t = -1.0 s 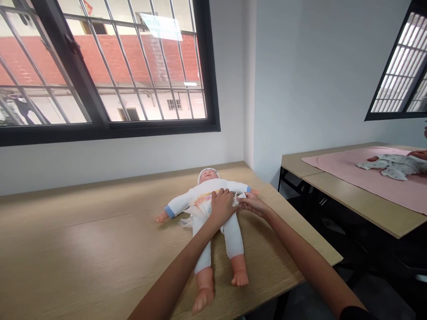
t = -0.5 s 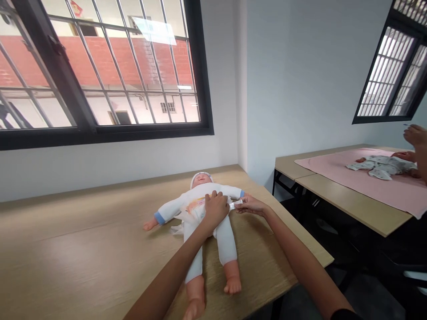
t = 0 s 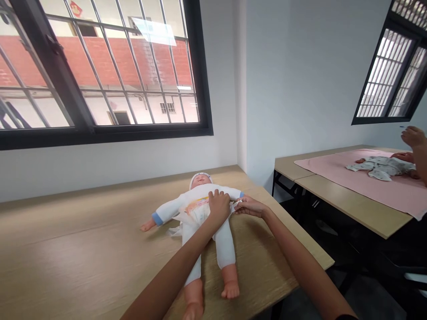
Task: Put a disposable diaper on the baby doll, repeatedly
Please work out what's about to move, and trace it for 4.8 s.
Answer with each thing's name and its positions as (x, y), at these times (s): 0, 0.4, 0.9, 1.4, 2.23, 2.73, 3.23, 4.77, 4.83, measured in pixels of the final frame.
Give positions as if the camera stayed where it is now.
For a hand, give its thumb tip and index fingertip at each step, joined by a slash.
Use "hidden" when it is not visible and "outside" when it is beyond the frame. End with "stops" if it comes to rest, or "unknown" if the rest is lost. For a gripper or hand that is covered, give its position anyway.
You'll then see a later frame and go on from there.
left hand: (227, 202)/(226, 201) (224, 205)/(222, 204) (225, 209)/(224, 207) (223, 211)/(224, 206) (222, 213)/(224, 210) (222, 211)/(225, 201) (224, 211)/(222, 205) stops
right hand: (234, 209)/(236, 207) (232, 205)/(236, 203) (230, 198)/(235, 199) (229, 195)/(232, 198) (215, 199)/(217, 203) (238, 185)/(233, 193) (244, 192)/(235, 201) stops

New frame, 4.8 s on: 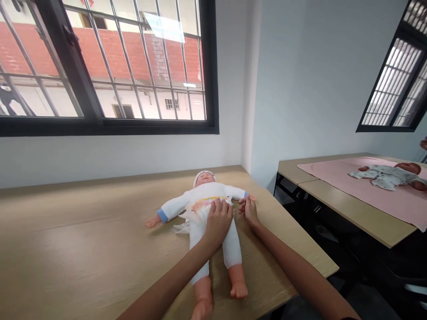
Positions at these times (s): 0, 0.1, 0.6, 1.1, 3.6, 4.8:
left hand: (229, 210)/(229, 205) (229, 210)/(229, 205) (228, 210)/(229, 205) (231, 209)/(229, 205) (187, 218)/(185, 216) (192, 222)/(190, 213)
right hand: (248, 192)/(240, 202) (248, 193)/(240, 202) (248, 193)/(240, 202) (248, 193)/(240, 202) (249, 192)/(244, 198) (187, 196)/(186, 202)

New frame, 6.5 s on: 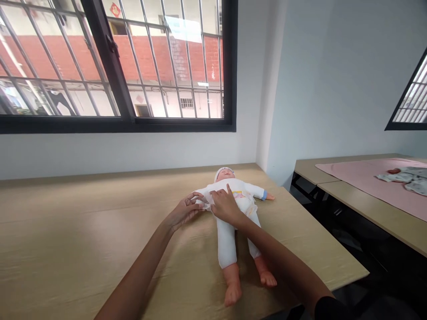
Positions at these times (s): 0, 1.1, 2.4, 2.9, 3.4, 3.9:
left hand: (205, 206)/(202, 198) (225, 196)/(226, 193) (227, 201)/(234, 193) (227, 197)/(230, 197) (229, 198)/(231, 196) (225, 193)/(225, 191)
right hand: (212, 204)/(209, 198) (233, 209)/(231, 193) (255, 204)/(252, 203) stops

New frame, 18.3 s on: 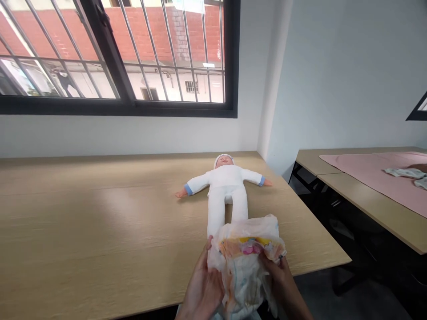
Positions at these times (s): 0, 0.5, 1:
white disposable diaper with colorful print: (246, 265) (269, 225) (284, 197)
left hand: (216, 242)/(228, 245) (217, 225)/(242, 228) (213, 185)/(238, 186)

